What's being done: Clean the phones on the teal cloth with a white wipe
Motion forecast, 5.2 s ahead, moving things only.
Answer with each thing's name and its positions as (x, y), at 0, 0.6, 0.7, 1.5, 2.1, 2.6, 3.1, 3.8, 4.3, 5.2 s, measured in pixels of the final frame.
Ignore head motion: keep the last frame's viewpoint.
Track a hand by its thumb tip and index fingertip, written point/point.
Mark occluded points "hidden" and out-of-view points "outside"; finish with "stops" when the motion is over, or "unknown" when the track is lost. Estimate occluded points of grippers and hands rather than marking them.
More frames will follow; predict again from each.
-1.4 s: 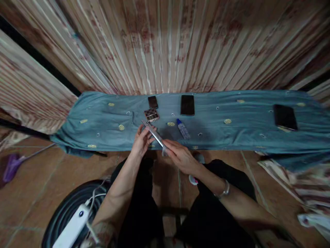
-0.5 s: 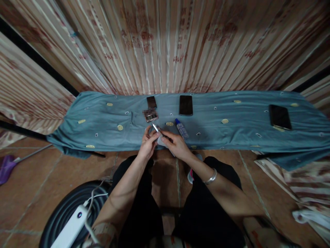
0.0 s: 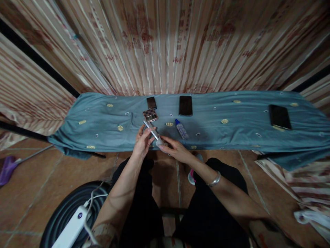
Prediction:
lavender smartphone: (153, 132) (153, 127) (155, 131) (165, 139) (168, 142) (166, 145) (164, 144) (152, 134) (147, 144) (151, 142)
white wipe: (159, 143) (159, 140) (160, 143) (168, 130) (171, 127) (167, 129) (167, 122) (157, 125) (151, 136) (158, 138)
left hand: (151, 128)/(148, 125) (156, 129)/(158, 131) (155, 129)/(157, 131) (161, 131)/(165, 133) (166, 134)/(169, 136) (168, 136)/(168, 135) (165, 138)/(165, 133) (148, 129)/(152, 129) (144, 140)/(146, 139) (150, 138)/(150, 137)
right hand: (159, 147)/(157, 136) (160, 144)/(155, 132) (160, 144)/(155, 134) (167, 133)/(164, 124) (169, 131)/(167, 120) (167, 132)/(162, 124) (167, 122)/(165, 128) (154, 122)/(154, 127) (147, 136)/(148, 138) (157, 139)/(154, 137)

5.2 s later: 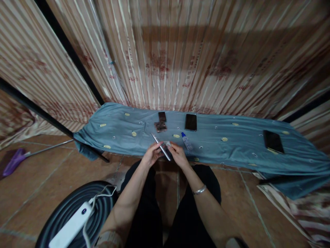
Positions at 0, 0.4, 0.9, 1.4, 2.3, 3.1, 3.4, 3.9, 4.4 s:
lavender smartphone: (161, 147) (167, 152) (164, 151) (163, 152) (160, 149) (165, 149) (163, 148) (161, 146) (164, 150)
white wipe: (168, 145) (169, 146) (167, 146) (166, 151) (162, 155) (167, 156) (164, 157) (163, 157) (166, 147)
left hand: (161, 144)/(161, 143) (169, 149)/(166, 145) (170, 153)/(163, 144) (169, 154)/(163, 145) (159, 141)/(159, 144) (165, 144)/(164, 142) (159, 139)/(163, 143) (154, 138)/(166, 144) (163, 142)/(167, 145)
right hand: (167, 145)/(164, 144) (169, 141)/(165, 143) (167, 143)/(165, 145) (165, 148)/(164, 147) (162, 155)/(159, 153) (168, 156)/(164, 153) (164, 158)/(161, 152) (164, 160)/(159, 154) (168, 153)/(164, 144)

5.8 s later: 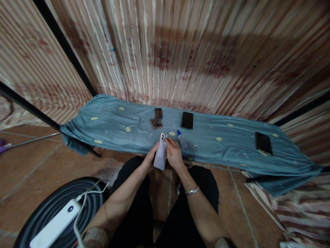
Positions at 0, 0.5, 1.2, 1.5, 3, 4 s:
left hand: (159, 143)/(165, 144) (161, 144)/(166, 145) (161, 142)/(165, 144) (165, 145)/(167, 146) (167, 146)/(166, 144) (163, 144)/(163, 142)

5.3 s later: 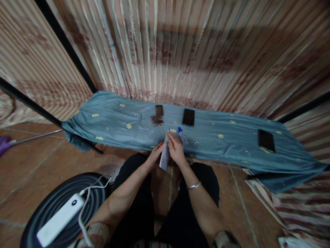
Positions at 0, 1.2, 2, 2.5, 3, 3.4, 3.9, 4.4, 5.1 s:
lavender smartphone: (165, 152) (164, 151) (165, 153) (156, 145) (157, 141) (157, 140) (156, 141) (155, 141) (160, 144)
white wipe: (168, 138) (170, 143) (166, 153) (164, 162) (165, 161) (164, 159) (163, 162) (172, 152) (160, 142)
left hand: (167, 143)/(169, 143) (165, 143)/(164, 139) (165, 145)/(165, 142) (156, 137)/(153, 137) (157, 138)/(155, 135) (161, 142)/(157, 138) (163, 145)/(155, 135) (161, 142)/(156, 138) (165, 147)/(163, 140)
right hand: (169, 141)/(165, 133) (168, 142)/(165, 138) (162, 147)/(159, 146) (163, 152)/(157, 157) (162, 153)/(159, 155) (162, 152)/(159, 150) (161, 154)/(160, 154) (173, 146)/(170, 148) (161, 147)/(158, 138)

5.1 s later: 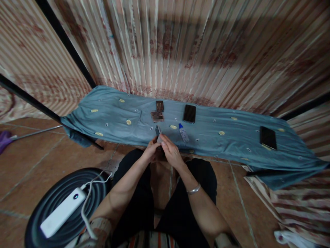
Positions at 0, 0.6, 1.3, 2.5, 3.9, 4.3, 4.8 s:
lavender smartphone: (160, 140) (158, 141) (154, 139) (163, 147) (160, 143) (163, 146) (163, 147)
white wipe: (160, 138) (158, 144) (159, 151) (165, 133) (162, 145) (164, 131) (164, 132)
left hand: (164, 143)/(163, 137) (158, 134)/(160, 139) (148, 131)/(159, 132) (163, 139)/(169, 139) (158, 134)/(165, 136) (163, 137)/(168, 138) (163, 137)/(168, 138)
right hand: (161, 143)/(158, 134) (161, 147)/(155, 139) (161, 156)/(154, 147) (165, 138)/(164, 127) (165, 148)/(157, 138) (166, 143)/(161, 132) (167, 144)/(160, 133)

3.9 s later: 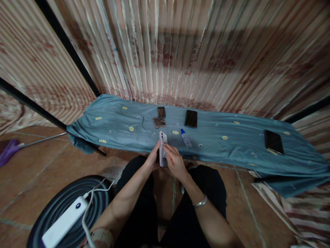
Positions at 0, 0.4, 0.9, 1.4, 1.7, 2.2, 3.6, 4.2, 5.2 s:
lavender smartphone: (163, 149) (165, 152) (165, 153) (164, 151) (166, 150) (162, 146) (160, 146) (165, 151) (166, 156)
white wipe: (164, 152) (167, 137) (167, 138) (165, 149) (164, 150) (163, 155) (166, 158) (172, 146) (171, 142)
left hand: (161, 140)/(168, 142) (166, 143)/(171, 143) (165, 143)/(171, 143) (163, 140)/(169, 144) (166, 142)/(169, 146) (163, 141)/(164, 146) (155, 139)/(164, 142) (162, 141)/(169, 146) (168, 147)/(169, 150)
right hand: (168, 154)/(160, 144) (169, 149)/(163, 138) (169, 150)/(162, 139) (168, 151)/(161, 141) (167, 149)/(164, 142) (163, 152)/(161, 144) (168, 156)/(163, 150) (173, 145)/(169, 140) (174, 142)/(168, 135)

